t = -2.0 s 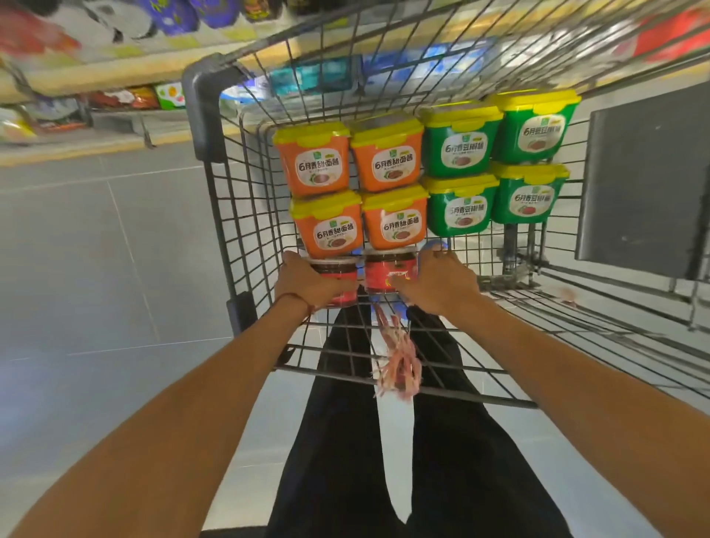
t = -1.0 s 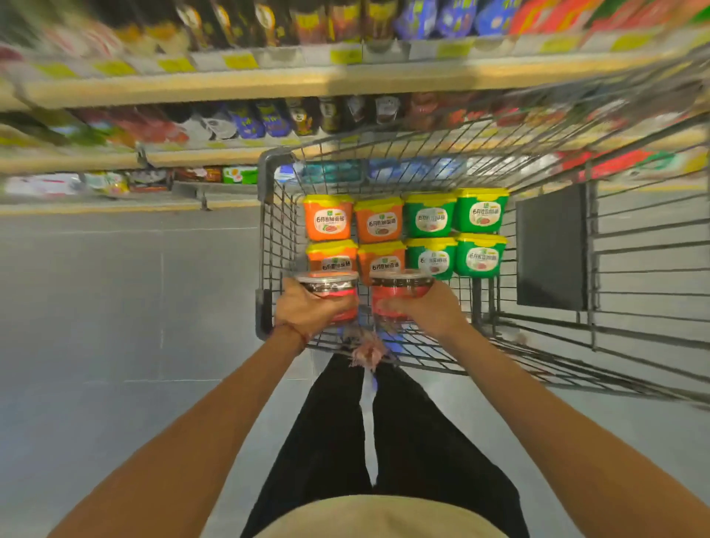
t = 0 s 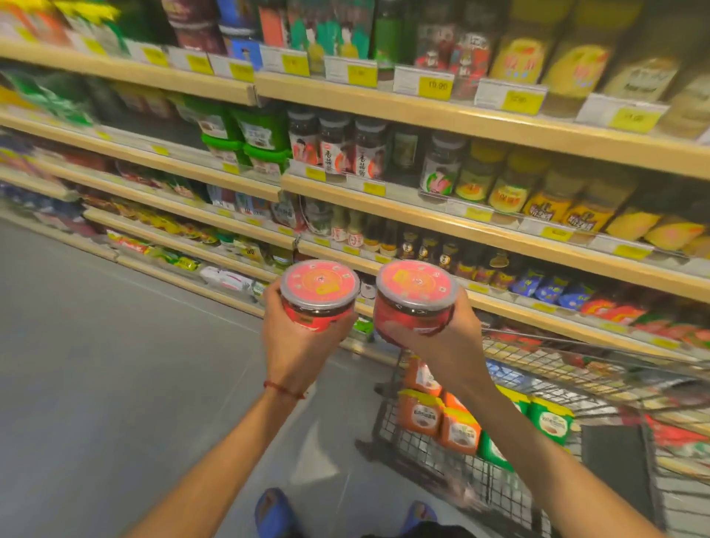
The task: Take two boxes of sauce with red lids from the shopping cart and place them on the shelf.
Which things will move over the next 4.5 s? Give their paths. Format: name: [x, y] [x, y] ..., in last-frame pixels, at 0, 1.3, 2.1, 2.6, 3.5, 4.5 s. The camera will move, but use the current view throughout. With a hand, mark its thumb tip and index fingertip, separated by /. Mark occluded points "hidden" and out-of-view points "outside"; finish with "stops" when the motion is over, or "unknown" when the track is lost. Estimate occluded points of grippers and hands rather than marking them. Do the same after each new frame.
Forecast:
red-lidded sauce jar: [319, 295] [93, 21] outside outside [141, 8] outside
red-lidded sauce jar: [415, 301] [166, 44] [142, 27] [135, 21] [137, 21] [109, 0]
left hand: [358, 313]/[297, 273] [125, 34]/[91, 24] [135, 5]/outside [139, 10]/outside [161, 20]/[145, 21] [111, 39]/[113, 9]
right hand: [383, 323]/[424, 275] [147, 67]/[189, 31] [133, 52]/[166, 15] [124, 43]/[162, 7] [126, 46]/[161, 10] [101, 25]/outside

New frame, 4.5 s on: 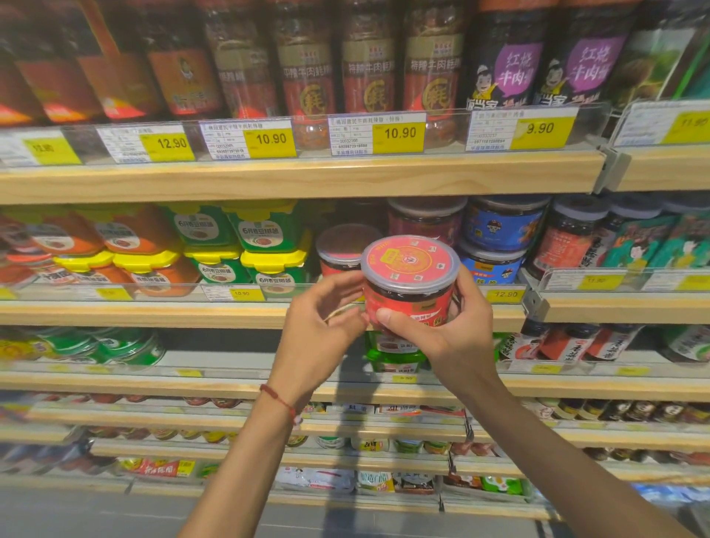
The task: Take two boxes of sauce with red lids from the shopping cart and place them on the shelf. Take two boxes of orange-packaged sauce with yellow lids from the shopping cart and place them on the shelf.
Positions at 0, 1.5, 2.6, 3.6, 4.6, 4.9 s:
red-lidded sauce jar: [408, 282] [346, 234] [344, 227] hidden hidden hidden
left hand: [371, 317]/[365, 276] [335, 251]/[307, 229] [430, 347]/[429, 325] outside outside outside
right hand: [384, 314]/[423, 255] [376, 273]/[377, 230] [469, 352]/[482, 333] outside outside outside

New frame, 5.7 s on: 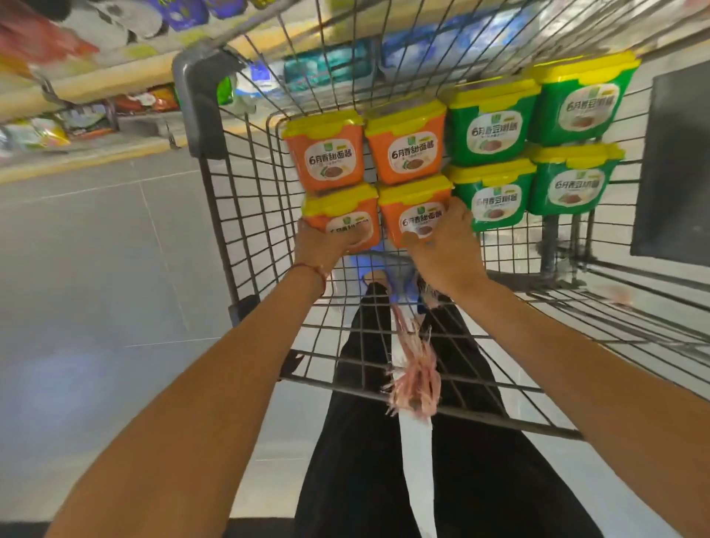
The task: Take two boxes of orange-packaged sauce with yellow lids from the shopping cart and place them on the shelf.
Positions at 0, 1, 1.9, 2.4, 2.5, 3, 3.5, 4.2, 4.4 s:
orange sauce tub with yellow lid: [343, 219] [332, 227] [328, 228] [323, 228] [323, 230] [311, 278] outside hidden hidden
orange sauce tub with yellow lid: [416, 213] [405, 214] [397, 218] [412, 236] [418, 241] [462, 279] [500, 535] hidden hidden
left hand: [372, 233]/[342, 214] [349, 230]/[341, 221] [346, 230]/[338, 223] [342, 225]/[338, 219] [343, 230]/[336, 222] [347, 308]/[330, 264] unknown
right hand: [399, 231]/[442, 202] [393, 235]/[431, 206] [380, 240]/[389, 214] [393, 256]/[409, 224] [402, 263]/[414, 229] [437, 346]/[455, 252] unknown

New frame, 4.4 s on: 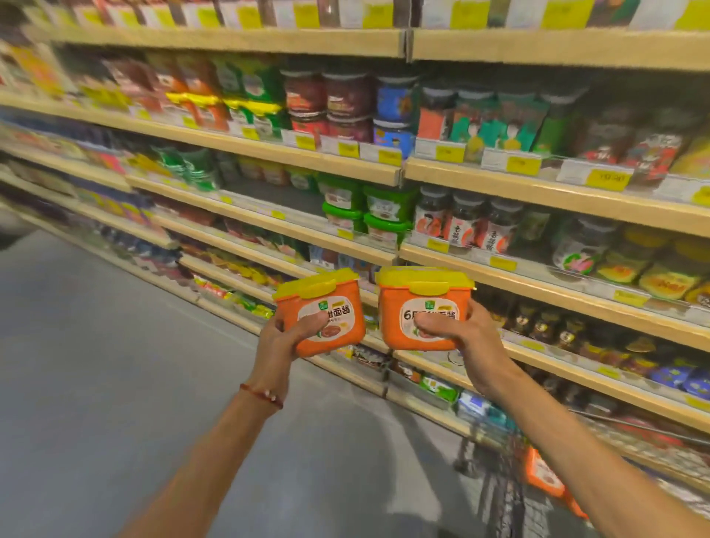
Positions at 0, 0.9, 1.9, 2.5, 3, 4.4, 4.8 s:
orange sauce tub with yellow lid: [322, 313] [224, 202] [180, 181] [207, 181] [218, 172] stops
orange sauce tub with yellow lid: [425, 308] [277, 201] [210, 194] [231, 193] [242, 182] [247, 185] [237, 181]
left hand: [329, 322]/[320, 298] [225, 203]/[227, 203] [170, 184]/[192, 181] [195, 183]/[212, 178] [211, 170]/[219, 177] [210, 179]/[209, 174] [222, 178]/[230, 172]
right hand: [419, 325]/[421, 300] [269, 209]/[278, 200] [195, 196]/[221, 195] [213, 195]/[245, 192] [224, 180]/[257, 183] [232, 186]/[261, 185] [224, 179]/[256, 185]

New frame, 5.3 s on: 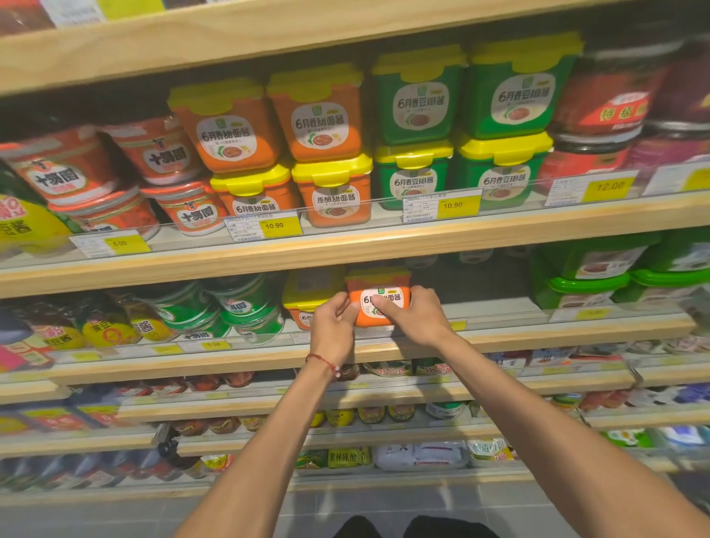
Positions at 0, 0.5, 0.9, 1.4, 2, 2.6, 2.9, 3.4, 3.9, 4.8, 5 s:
left hand: [356, 302]/[364, 296] [352, 310]/[342, 297] [350, 329]/[352, 316] [391, 370]/[383, 353] [594, 471]/[568, 429] outside outside outside outside outside outside
right hand: [367, 293]/[389, 308] [374, 313]/[391, 304] [392, 322]/[400, 308] [436, 389]/[449, 367] outside outside outside outside outside outside outside

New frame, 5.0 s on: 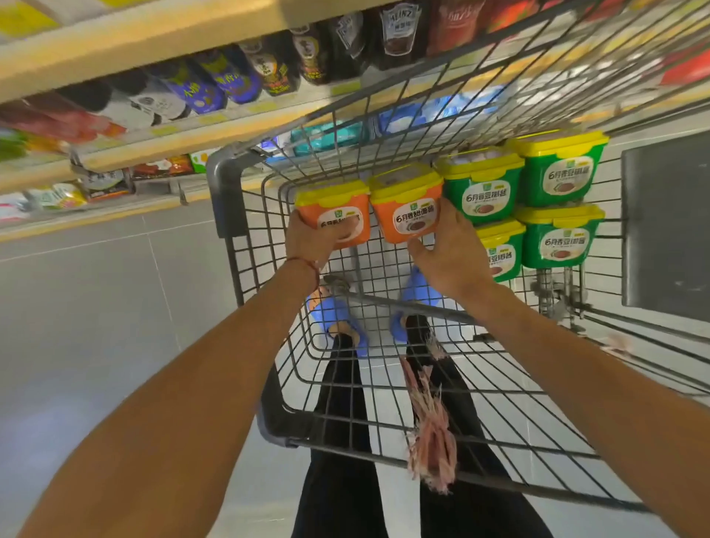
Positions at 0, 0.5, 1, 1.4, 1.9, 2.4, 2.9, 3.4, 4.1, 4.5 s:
orange sauce tub with yellow lid: [335, 214] [343, 227] [333, 249] [329, 245] [320, 244] [308, 265] [217, 358] outside outside outside
orange sauce tub with yellow lid: [407, 206] [408, 205] [396, 210] [390, 209] [396, 218] [431, 246] [431, 336] outside hidden hidden
left hand: [362, 223]/[326, 213] [367, 232]/[354, 223] [351, 254]/[345, 245] [346, 246]/[342, 237] [330, 238]/[331, 236] [314, 272]/[320, 267] [183, 515]/[219, 386] outside unknown
right hand: [411, 238]/[439, 200] [413, 241]/[437, 199] [392, 236]/[419, 214] [370, 234]/[391, 204] [381, 240]/[394, 210] [402, 281]/[429, 248] [394, 449]/[412, 347] unknown

